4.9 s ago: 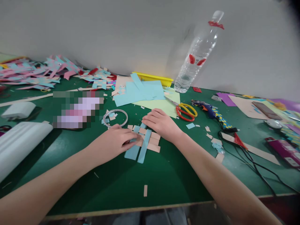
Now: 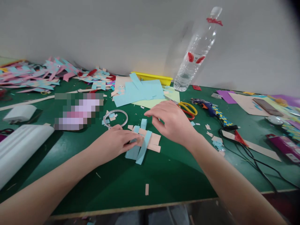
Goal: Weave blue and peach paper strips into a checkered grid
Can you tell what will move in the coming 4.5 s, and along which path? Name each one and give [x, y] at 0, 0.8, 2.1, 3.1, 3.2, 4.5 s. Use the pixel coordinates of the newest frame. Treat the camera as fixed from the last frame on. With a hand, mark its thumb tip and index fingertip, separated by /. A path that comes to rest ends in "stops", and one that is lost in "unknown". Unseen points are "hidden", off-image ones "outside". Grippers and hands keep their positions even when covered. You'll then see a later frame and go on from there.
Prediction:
right hand: [152, 116]/[145, 118] [153, 143]/[149, 129] [145, 126]/[141, 125] [146, 128]/[139, 124] [147, 128]/[140, 124] [146, 129]/[140, 128]

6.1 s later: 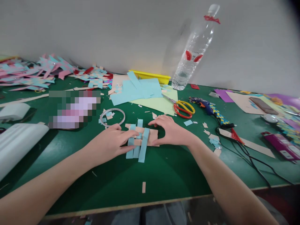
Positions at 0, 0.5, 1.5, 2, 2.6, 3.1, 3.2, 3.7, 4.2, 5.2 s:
left hand: [137, 143]/[136, 139] [138, 148]/[139, 147] [136, 140]/[139, 138] [136, 139]/[131, 138] [134, 139]/[130, 139] [133, 139]/[130, 138] [133, 139]/[130, 138] [132, 139]/[131, 138] [133, 138]/[134, 138] [132, 141]/[134, 141]
right hand: [150, 145]/[149, 126] [143, 149]/[139, 131] [150, 131]/[148, 119] [143, 128]/[139, 130] [138, 129]/[136, 130] [141, 129]/[143, 134] [142, 127]/[142, 133] [138, 129]/[140, 134] stops

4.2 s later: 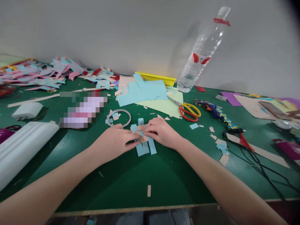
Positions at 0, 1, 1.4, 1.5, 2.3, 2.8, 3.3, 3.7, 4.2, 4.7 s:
right hand: [145, 134]/[146, 138] [143, 132]/[148, 137] [144, 131]/[144, 136] [144, 132]/[144, 137] [143, 132]/[146, 135] [142, 133]/[144, 135] [143, 136]/[147, 137] [144, 131]/[145, 136] [143, 134]/[141, 133] [147, 137]/[150, 138]

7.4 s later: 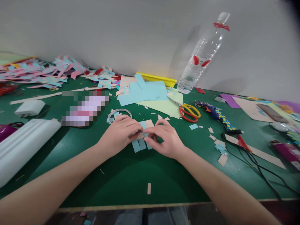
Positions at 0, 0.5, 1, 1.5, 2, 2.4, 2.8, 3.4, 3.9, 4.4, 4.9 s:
left hand: [141, 131]/[141, 133] [138, 129]/[139, 131] [136, 130]/[139, 129] [138, 132]/[140, 130] [139, 130]/[139, 123] [140, 126]/[139, 123] [141, 128]/[138, 126] [140, 130]/[137, 128] [139, 128]/[136, 131] [139, 129]/[138, 126] [139, 129]/[139, 131]
right hand: [147, 136]/[144, 134] [149, 130]/[146, 129] [148, 135]/[144, 128] [146, 140]/[140, 129] [145, 140]/[141, 131] [145, 140]/[141, 131] [145, 140]/[140, 129] [145, 141]/[140, 129] [145, 140]/[140, 129] [145, 140]/[140, 129] [142, 144]/[139, 128]

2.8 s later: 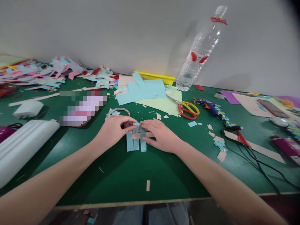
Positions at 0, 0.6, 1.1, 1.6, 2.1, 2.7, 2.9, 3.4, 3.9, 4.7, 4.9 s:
left hand: [139, 126]/[136, 124] [138, 128]/[135, 126] [137, 126]/[135, 129] [137, 127]/[136, 125] [137, 127]/[137, 130] [138, 129]/[136, 132] [138, 129]/[137, 133] [137, 130]/[136, 130] [138, 130]/[133, 134] [139, 130]/[130, 134] [138, 130]/[129, 135]
right hand: [143, 138]/[138, 128] [143, 139]/[138, 127] [143, 138]/[138, 127] [143, 138]/[138, 128] [140, 142]/[137, 126] [138, 156]/[136, 126] [138, 157]/[136, 126] [138, 155]/[143, 154] [138, 157]/[141, 156] stops

